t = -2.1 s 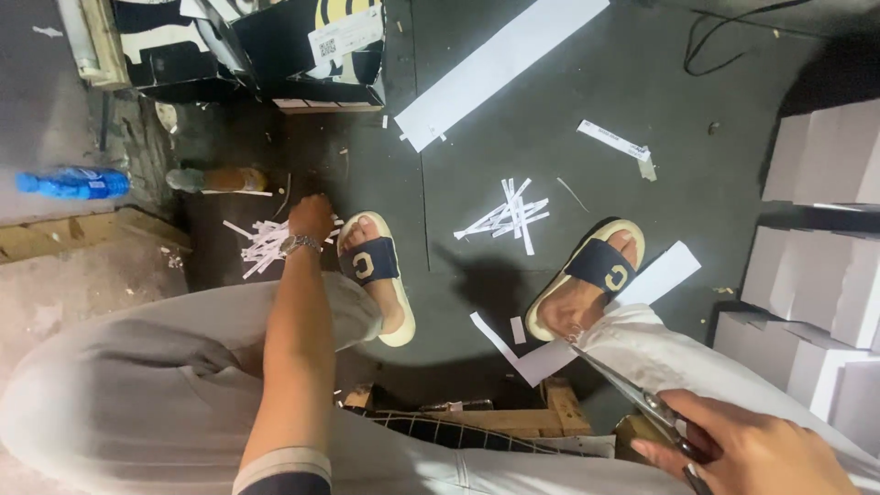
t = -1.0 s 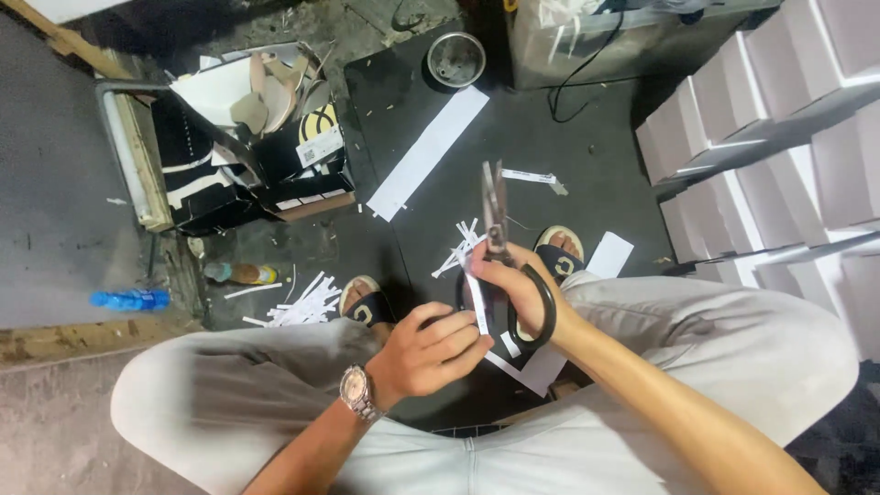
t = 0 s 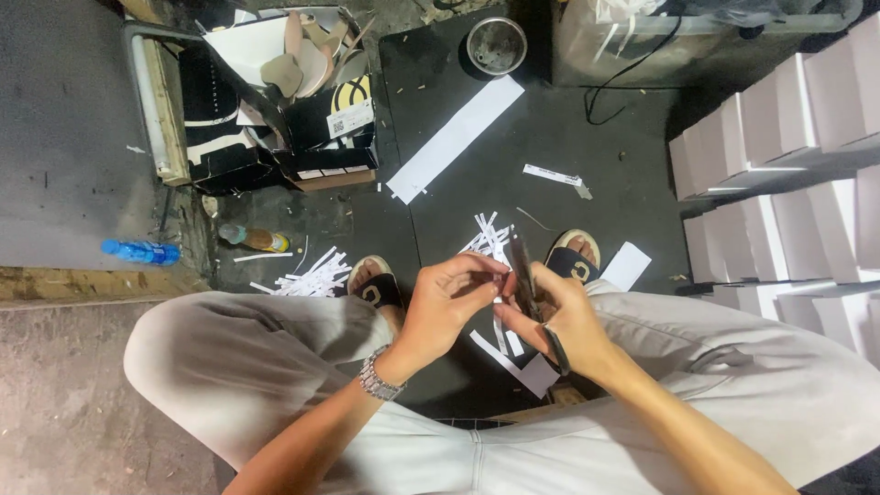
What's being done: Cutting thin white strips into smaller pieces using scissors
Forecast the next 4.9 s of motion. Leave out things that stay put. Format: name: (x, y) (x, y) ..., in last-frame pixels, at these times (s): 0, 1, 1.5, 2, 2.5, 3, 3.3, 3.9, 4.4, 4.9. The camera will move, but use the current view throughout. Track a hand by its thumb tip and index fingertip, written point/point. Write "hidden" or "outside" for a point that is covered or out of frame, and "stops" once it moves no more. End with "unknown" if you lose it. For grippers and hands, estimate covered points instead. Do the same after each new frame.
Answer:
large black-handled scissors: (529, 296) (601, 327) (593, 328) (596, 332) (652, 319) (646, 332) (654, 346) (631, 355) (602, 308) (548, 235)
thin white label strip: (498, 305) (489, 306) (492, 311) (492, 314) (483, 298) (468, 234) hidden hidden hidden hidden
thin white label strip: hidden hidden hidden hidden hidden hidden hidden hidden (336, 225) (513, 208)
left hand: (502, 288)/(506, 270) (497, 313)/(506, 281) (501, 320)/(510, 289) (501, 322)/(511, 292) (494, 285)/(501, 254) (473, 232)/(461, 220) (415, 209)/(420, 200) (313, 280)/(307, 262) (332, 243)/(336, 239) (507, 212)/(504, 210)
right hand: (497, 312)/(507, 299) (570, 371)/(591, 341) (565, 368)/(589, 346) (569, 370)/(596, 348) (617, 353)/(624, 330) (613, 354)/(640, 345) (637, 376)/(653, 345) (630, 396)/(636, 348) (587, 335)/(601, 307) (515, 253)/(526, 234)

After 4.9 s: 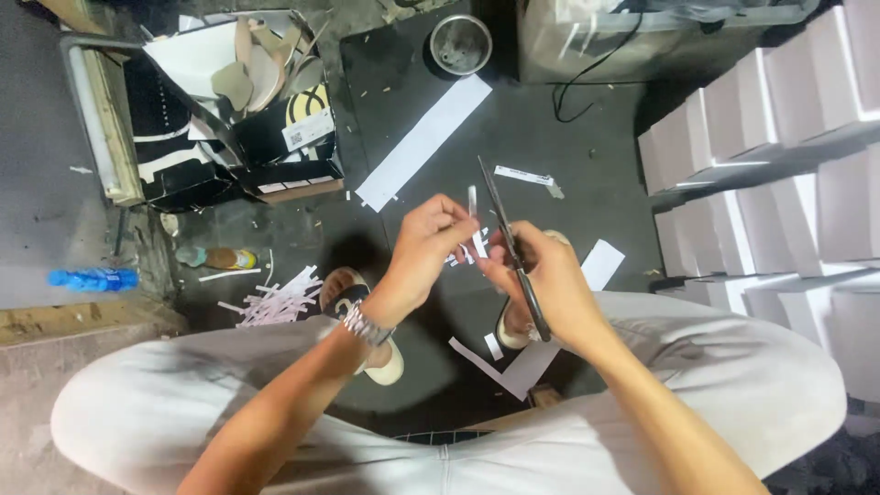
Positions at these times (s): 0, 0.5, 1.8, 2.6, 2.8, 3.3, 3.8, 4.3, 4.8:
large black-handled scissors: (512, 247) (549, 261) (575, 349) (574, 357) (617, 353) (611, 341) (609, 346) (604, 351) (603, 355)
thin white label strip: (476, 220) (496, 260) (477, 293) (485, 296) (469, 261) (444, 226) (441, 215) hidden hidden
left hand: (471, 224)/(467, 221) (497, 308)/(493, 285) (481, 339)/(493, 315) (484, 354)/(499, 326) (472, 317)/(483, 291) (459, 250)/(461, 236) (445, 240)/(452, 231) (451, 267)/(460, 269) (456, 252)/(464, 245)
right hand: (479, 268)/(490, 248) (494, 276)/(513, 265) (553, 396)/(574, 365) (556, 406)/(581, 378) (588, 393)/(603, 361) (580, 367)/(610, 349) (598, 376)/(625, 360) (595, 379)/(611, 349) (593, 378)/(611, 359)

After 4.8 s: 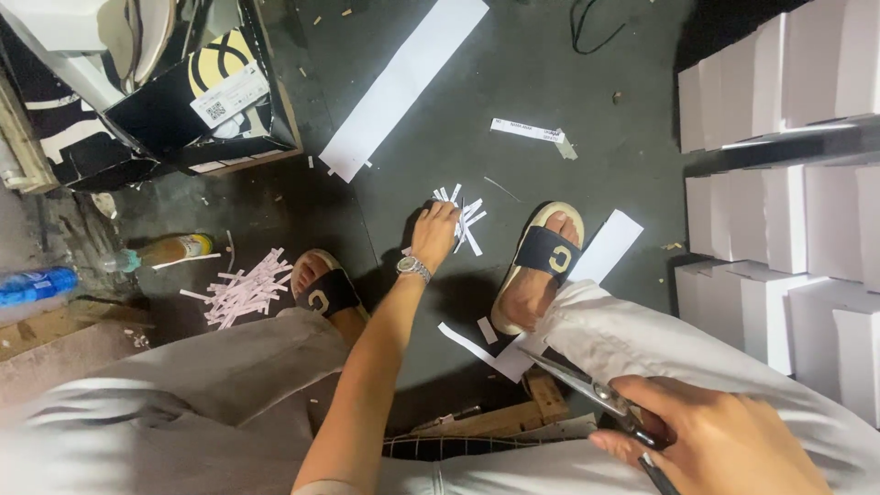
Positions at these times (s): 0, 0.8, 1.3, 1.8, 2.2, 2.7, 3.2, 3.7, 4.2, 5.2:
large black-handled scissors: (615, 408) (616, 407) (607, 374) (593, 367) (535, 298) (476, 347) (497, 360) (475, 350) (490, 332) (454, 301)
thin white label strip: hidden hidden hidden (286, 218) (490, 259) (434, 367) (411, 362) (423, 369) (403, 360) (364, 315)
thin white label strip: hidden hidden hidden hidden hidden hidden (430, 453) (423, 446) (436, 425) hidden
left hand: (448, 223)/(457, 214) (347, 191)/(351, 187) (277, 266)/(269, 251) (290, 212)/(286, 206) (481, 248)/(472, 220) (427, 330)/(428, 303) (407, 342)/(413, 331) (411, 351)/(419, 330) (376, 322)/(388, 310) (334, 281)/(350, 265)
right hand: (601, 442)/(624, 411) (598, 443)/(618, 404) (603, 425)/(623, 379) (562, 386)/(584, 357) (488, 322)/(501, 289) (428, 369)/(440, 343) (436, 380)/(454, 351) (425, 376)/(440, 349) (435, 354)/(456, 327) (400, 326)/(421, 301)

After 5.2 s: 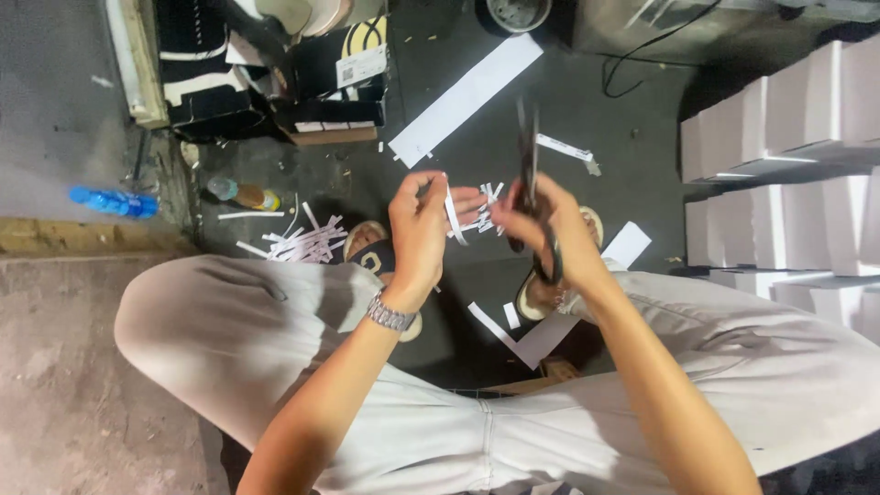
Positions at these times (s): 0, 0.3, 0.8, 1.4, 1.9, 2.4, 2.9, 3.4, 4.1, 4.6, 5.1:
large black-handled scissors: (532, 199) (509, 247) (528, 238) (563, 232) (565, 238) (647, 278) (605, 317) (596, 324) (597, 328) (607, 329) (638, 317)
thin white label strip: (452, 213) (483, 258) (514, 219) (523, 199) (526, 197) (537, 213) (564, 227) (559, 235) (563, 234) (557, 229) (432, 178)
left hand: (441, 177)/(447, 174) (458, 197)/(462, 195) (468, 198)/(455, 178) (513, 241)/(520, 211) (514, 242)/(513, 212) (510, 268)/(526, 238) (517, 305)/(543, 275) (518, 310)/(543, 281) (519, 312)/(545, 284) (516, 314)/(537, 273) (415, 199)/(426, 174)
right hand: (487, 216)/(503, 202) (474, 269)/(488, 249) (488, 253)/(507, 240) (518, 246)/(538, 229) (520, 245)/(538, 232) (601, 315)/(603, 280) (583, 370)/(587, 327) (575, 374)/(601, 337) (573, 374)/(604, 341) (587, 380)/(611, 344) (605, 354)/(634, 330)

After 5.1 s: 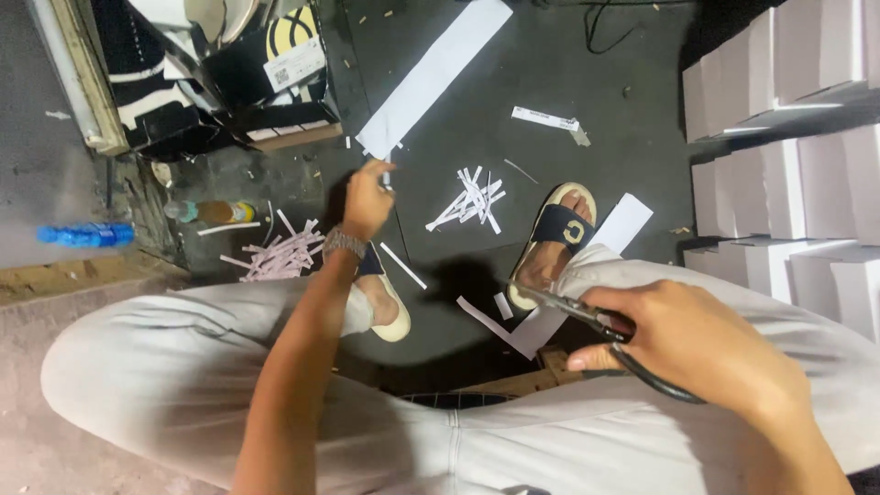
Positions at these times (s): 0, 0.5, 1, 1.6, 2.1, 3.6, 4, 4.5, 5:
large black-handled scissors: (605, 325) (594, 321) (597, 326) (589, 321) (607, 318) (574, 340) (630, 336) (627, 328) (613, 327)
thin white label strip: (385, 179) (366, 127) (448, 180) stops
thin white label strip: (403, 265) (403, 265) (399, 259) (396, 253) (464, 213) (457, 262) (441, 212) (467, 157) hidden
left hand: (388, 195)/(396, 167) (387, 166)/(391, 150) (406, 259)/(385, 243) (406, 269)/(402, 272) (444, 214)/(452, 191) (471, 339)/(502, 273) (462, 282)/(477, 224) (472, 211)/(473, 178) (384, 169)/(385, 155)
right hand: (566, 370)/(603, 338) (565, 365)/(590, 326) (571, 366)/(593, 321) (552, 354)/(592, 339) (571, 354)/(598, 327) (546, 395)/(595, 357) (589, 384)/(611, 340) (598, 374)/(630, 338) (602, 373)/(619, 332)

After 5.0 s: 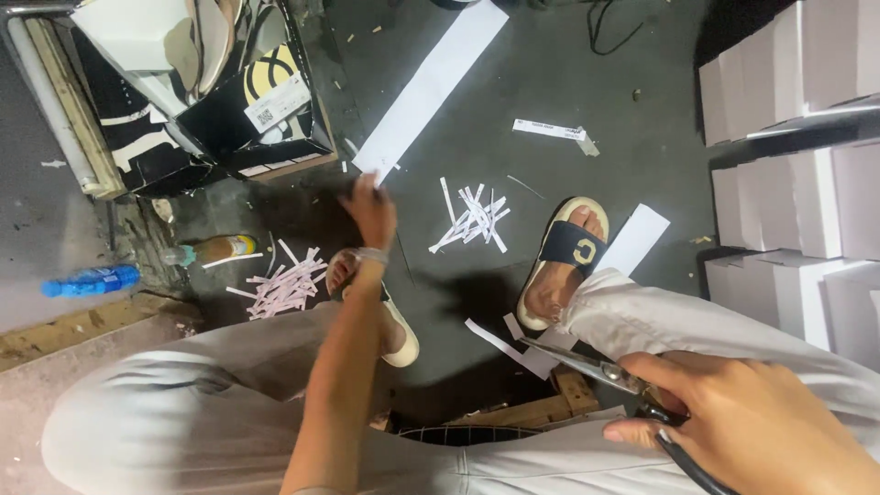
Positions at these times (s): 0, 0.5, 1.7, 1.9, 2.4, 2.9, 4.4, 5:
large black-handled scissors: (626, 382) (636, 384) (584, 310) (554, 307) (537, 294) (510, 295) (666, 411) (627, 423)
thin white label strip: hidden hidden (323, 234) (294, 285) stops
thin white label strip: hidden hidden hidden hidden hidden (405, 228) (450, 313) (500, 342)
left hand: (381, 190)/(382, 176) (473, 229)/(465, 209) (350, 195)/(336, 192) (295, 213)/(293, 209) (256, 245)/(255, 244) (411, 212)/(401, 212) (470, 409)/(486, 374) (487, 435)/(513, 395)
right hand: (614, 438)/(632, 385) (621, 430)/(640, 379) (551, 341)/(582, 314) (540, 340)/(549, 307) (515, 317)/(525, 283) (486, 313)/(498, 282) (613, 463)/(619, 391) (592, 491)/(607, 435)

